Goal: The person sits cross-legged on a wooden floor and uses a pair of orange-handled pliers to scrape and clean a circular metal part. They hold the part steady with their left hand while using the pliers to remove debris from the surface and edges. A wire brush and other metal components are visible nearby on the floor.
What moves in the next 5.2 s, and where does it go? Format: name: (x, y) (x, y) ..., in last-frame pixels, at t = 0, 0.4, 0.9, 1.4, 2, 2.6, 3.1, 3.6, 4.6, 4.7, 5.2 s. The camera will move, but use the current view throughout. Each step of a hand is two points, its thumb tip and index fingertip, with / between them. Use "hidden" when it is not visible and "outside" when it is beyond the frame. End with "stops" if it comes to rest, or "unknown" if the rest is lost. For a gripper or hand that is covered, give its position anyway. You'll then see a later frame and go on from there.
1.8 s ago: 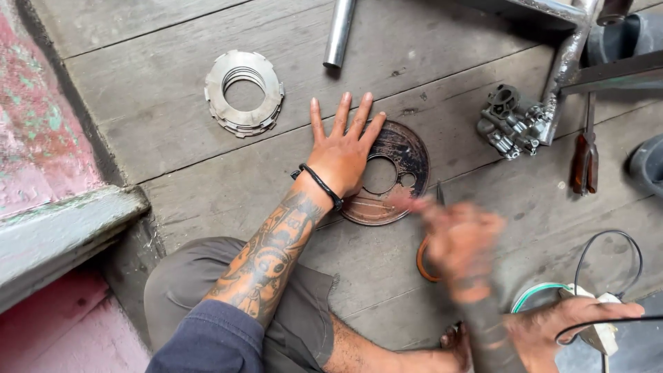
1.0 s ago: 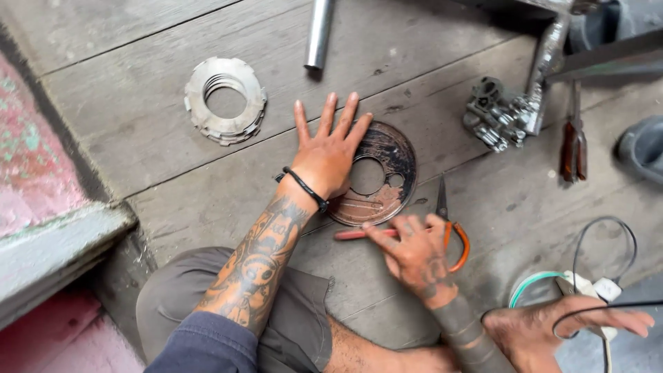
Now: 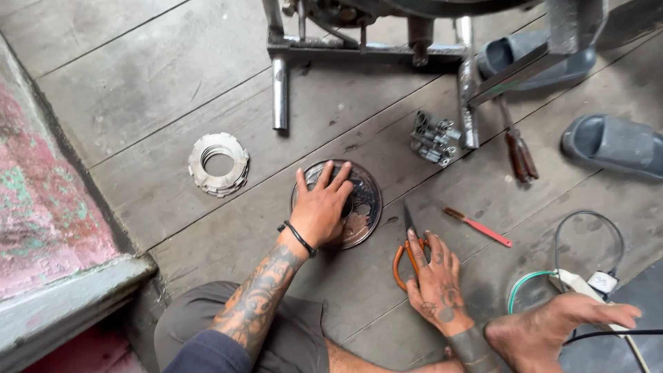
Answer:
orange-handled pliers: (412, 247) (409, 256) (382, 289) (372, 280) (369, 282) (366, 277) stops
left hand: (334, 210)/(344, 187) (332, 229)/(344, 199) (319, 232)/(341, 173) (324, 243)/(325, 177) (354, 253)/(338, 182) (357, 248)/(339, 181) (357, 248)/(338, 181) (355, 255)/(339, 181) (357, 246)/(339, 181) stops
right hand: (413, 280)/(412, 232) (412, 281)/(410, 236) (368, 305)/(374, 253) (361, 291)/(363, 245) (361, 296)/(357, 254) (356, 287)/(360, 248) (359, 287)/(359, 246) (358, 292)/(357, 253) (355, 288)/(359, 248) stops

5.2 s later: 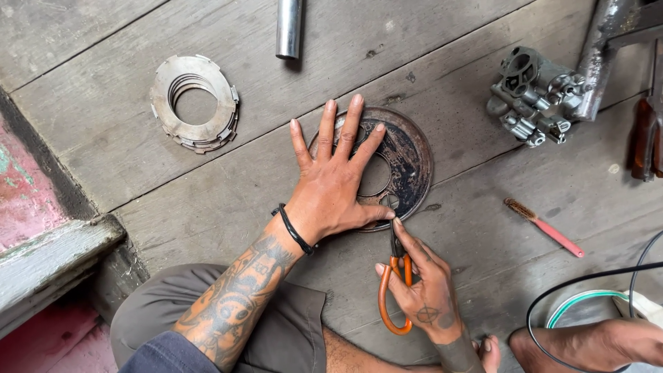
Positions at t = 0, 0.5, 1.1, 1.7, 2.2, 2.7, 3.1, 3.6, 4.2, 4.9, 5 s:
left hand: (391, 216)/(381, 124) (383, 217)/(380, 126) (386, 216)/(380, 124) (386, 219)/(381, 125) (376, 220)/(381, 129) (383, 218)/(380, 129) (381, 217)/(379, 129) (371, 218)/(381, 129) (375, 219)/(381, 128) (384, 213)/(380, 129) (379, 217)/(377, 128)
right hand: (380, 270)/(396, 222) (381, 273)/(392, 221) (380, 269)/(395, 221) (394, 262)/(395, 214) (396, 270)/(388, 217) (390, 265)/(392, 215) (391, 266)/(391, 215) (386, 273)/(389, 221) (384, 272)/(390, 221) (384, 266)/(396, 214) (386, 271)/(392, 218)

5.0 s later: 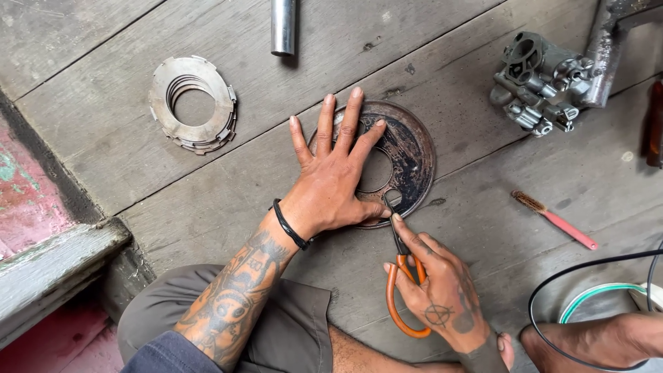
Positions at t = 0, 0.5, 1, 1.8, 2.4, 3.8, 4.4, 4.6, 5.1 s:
left hand: (384, 213)/(378, 122) (383, 213)/(379, 122) (385, 214)/(379, 121) (362, 230)/(383, 124) (366, 228)/(393, 128) (372, 217)/(394, 128) (369, 218)/(394, 128) (370, 215)/(392, 128) (337, 197)/(391, 128)
right hand: (391, 268)/(395, 214) (395, 268)/(396, 214) (389, 268)/(398, 215) (396, 269)/(398, 221) (403, 263)/(391, 224) (402, 257)/(396, 216) (405, 261)/(397, 218) (404, 258)/(397, 216) (399, 252)/(399, 213)

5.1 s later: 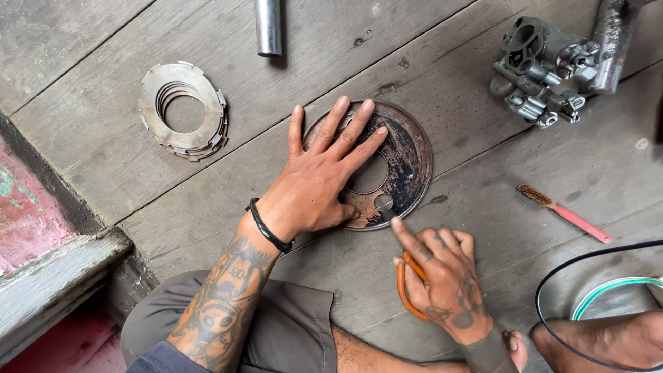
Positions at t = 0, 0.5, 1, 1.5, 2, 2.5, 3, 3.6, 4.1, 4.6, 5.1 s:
round rusty metal plate with holes: (367, 168) (367, 167) (367, 171) (355, 195) (363, 200) (360, 202) stops
orange-handled pliers: (408, 257) (411, 254) (423, 247) (415, 256) (412, 253) (412, 250) (411, 251) (412, 256) (410, 258) (410, 253) (409, 252)
left hand: (332, 202)/(382, 129) (339, 205)/(382, 128) (365, 196)/(377, 126) (346, 218)/(380, 133) (355, 193)/(377, 135) (392, 218)/(394, 141) (382, 219)/(393, 145) (383, 221)/(395, 145) (383, 222)/(393, 145) (385, 217)/(393, 145) (388, 216)/(392, 145)
right hand: (399, 256)/(396, 216) (400, 253)/(407, 212) (408, 252)/(423, 207) (407, 261)/(402, 219) (410, 259)/(400, 217) (409, 254)/(402, 211) (405, 256)/(400, 213) (405, 258)/(401, 218) (402, 260)/(401, 217) (403, 257)/(402, 212) (404, 257)/(401, 212)

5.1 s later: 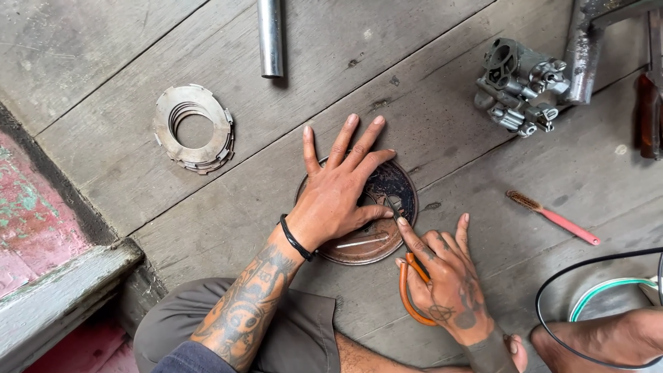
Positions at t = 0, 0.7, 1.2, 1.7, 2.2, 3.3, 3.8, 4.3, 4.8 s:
right hand: (405, 262)/(402, 218) (405, 265)/(403, 223) (398, 263)/(399, 221) (401, 271)/(398, 222) (399, 272)/(398, 221) (388, 270)/(397, 220) (391, 268)/(400, 220) (389, 268)/(400, 219) (388, 263)/(403, 218)

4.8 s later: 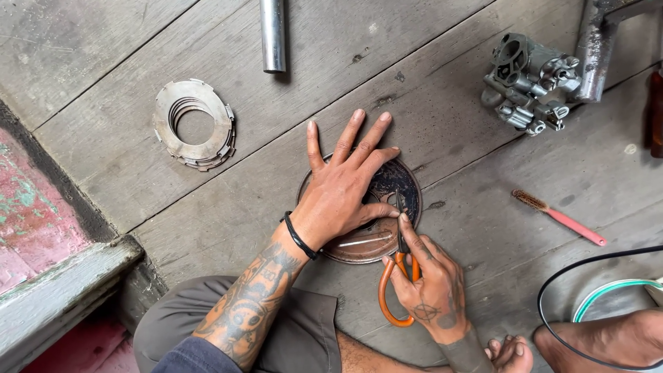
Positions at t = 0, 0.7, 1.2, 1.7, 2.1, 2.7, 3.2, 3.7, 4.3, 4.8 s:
orange-handled pliers: (401, 256) (401, 258) (402, 256) (409, 259) (437, 270) (416, 277) (416, 274) stops
left hand: (396, 225)/(394, 152) (390, 225)/(393, 153) (394, 224)/(395, 153) (395, 220)/(393, 154) (387, 252)/(390, 163) (396, 238)/(401, 150) (392, 238)/(402, 150) (393, 233)/(400, 151) stops
right hand: (388, 261)/(404, 217) (392, 263)/(402, 216) (389, 261)/(404, 215) (396, 266)/(410, 216) (426, 278)/(433, 230) (411, 279)/(408, 241) (412, 277)/(408, 241) (416, 278)/(410, 241) (415, 278)/(411, 239) (414, 274)/(415, 233)

